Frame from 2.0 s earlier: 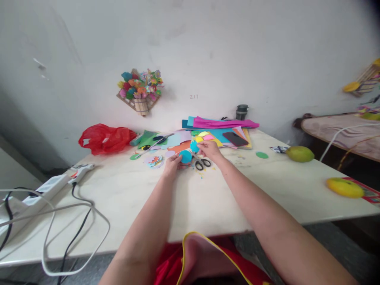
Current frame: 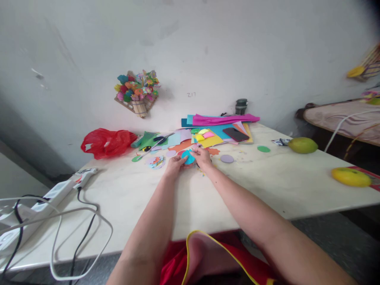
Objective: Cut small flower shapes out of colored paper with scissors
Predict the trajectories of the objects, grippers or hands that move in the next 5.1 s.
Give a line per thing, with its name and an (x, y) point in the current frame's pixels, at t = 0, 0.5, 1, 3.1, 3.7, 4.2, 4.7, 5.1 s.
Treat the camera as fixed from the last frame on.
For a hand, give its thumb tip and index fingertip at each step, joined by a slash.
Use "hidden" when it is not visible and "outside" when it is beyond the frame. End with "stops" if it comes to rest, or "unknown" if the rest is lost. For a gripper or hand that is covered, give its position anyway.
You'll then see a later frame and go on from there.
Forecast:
blue paper flower: (190, 158) (223, 139) (207, 150) hidden hidden hidden hidden hidden
lavender paper flower: (149, 160) (149, 160) (149, 160) hidden hidden hidden (155, 148) (174, 148)
left hand: (190, 156)/(188, 159) (183, 151)/(181, 155) (186, 154)/(182, 157) (179, 150)/(178, 155) (153, 159)/(147, 161) (150, 163)/(146, 159) (154, 147)/(154, 150) (172, 149)/(169, 150)
right hand: (188, 152)/(190, 153) (227, 137)/(225, 137) (210, 149)/(208, 145) (188, 153)/(191, 158) (187, 156)/(190, 160) (186, 159)/(190, 163) (188, 155)/(192, 160) (189, 152)/(193, 156)

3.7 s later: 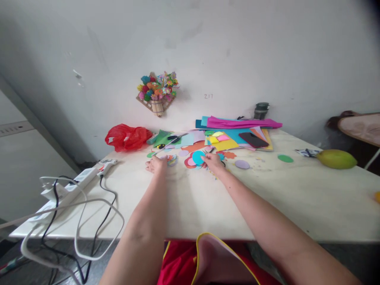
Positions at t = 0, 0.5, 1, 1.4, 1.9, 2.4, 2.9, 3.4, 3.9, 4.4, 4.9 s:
blue paper circle: (199, 158) (197, 162) (200, 157) (202, 154) (200, 156) (208, 156) (192, 153) (198, 161) stops
lavender paper flower: hidden hidden (169, 146) (188, 148) (193, 155) (188, 152) (190, 153) (198, 158) stops
left hand: (166, 156)/(160, 158) (163, 160)/(160, 156) (169, 145)/(168, 148) (186, 148)/(183, 150) (191, 153)/(188, 154) (183, 151)/(181, 152) (187, 150)/(184, 152) (197, 154)/(191, 155) (199, 154)/(195, 159) (199, 156)/(193, 160) (200, 157)/(193, 161)
right hand: (199, 157)/(203, 162) (198, 160)/(202, 165) (201, 157)/(205, 161) (202, 153)/(206, 158) (197, 153)/(206, 160) (208, 149)/(213, 157) (200, 153)/(202, 158) (194, 155)/(202, 160) (198, 155)/(205, 160) (202, 148)/(204, 157) (198, 156)/(204, 160)

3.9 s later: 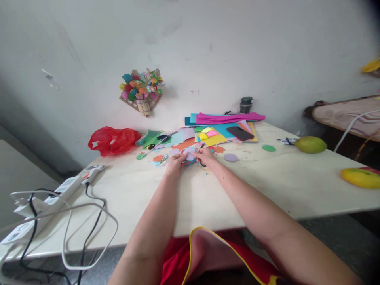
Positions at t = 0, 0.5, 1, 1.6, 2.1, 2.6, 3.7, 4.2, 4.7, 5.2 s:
left hand: (189, 152)/(186, 156) (190, 153)/(184, 158) (191, 154)/(184, 159) (192, 160)/(189, 157) (182, 153)/(183, 153) (179, 154)/(182, 154) (192, 155)/(186, 160) stops
right hand: (188, 152)/(196, 156) (192, 145)/(195, 154) (188, 153)/(195, 156) (188, 153)/(198, 157) (189, 153)/(197, 157) (189, 152)/(199, 156) (188, 154)/(195, 157) (189, 151)/(194, 156) stops

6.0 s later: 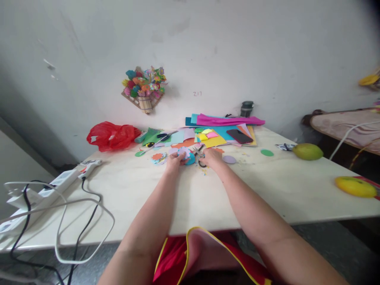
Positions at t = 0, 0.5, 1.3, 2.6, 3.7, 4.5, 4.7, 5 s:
right hand: (201, 159)/(203, 155) (202, 159)/(202, 155) (187, 157)/(195, 160) (187, 159)/(194, 162) stops

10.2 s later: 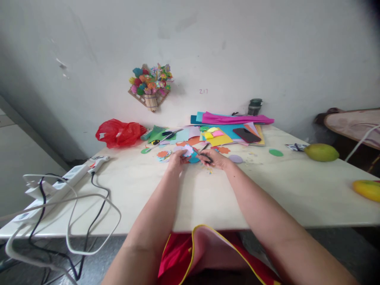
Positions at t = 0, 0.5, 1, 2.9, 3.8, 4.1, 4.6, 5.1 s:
blue paper circle: (187, 152) (189, 150) (188, 150) hidden (197, 158) (198, 159) (194, 156) (190, 154)
lavender paper flower: (187, 150) (189, 149) (188, 149) hidden (197, 157) (198, 159) (194, 155) (190, 152)
black-handled scissors: (205, 157) (203, 156) (201, 156) (196, 156) (206, 150) (206, 151) stops
right hand: (194, 158)/(200, 159) (193, 155)/(198, 158) (190, 153)/(196, 158) (184, 157)/(191, 157) (197, 151)/(201, 146) (199, 153)/(200, 147) (196, 153)/(200, 148) (194, 151)/(200, 150)

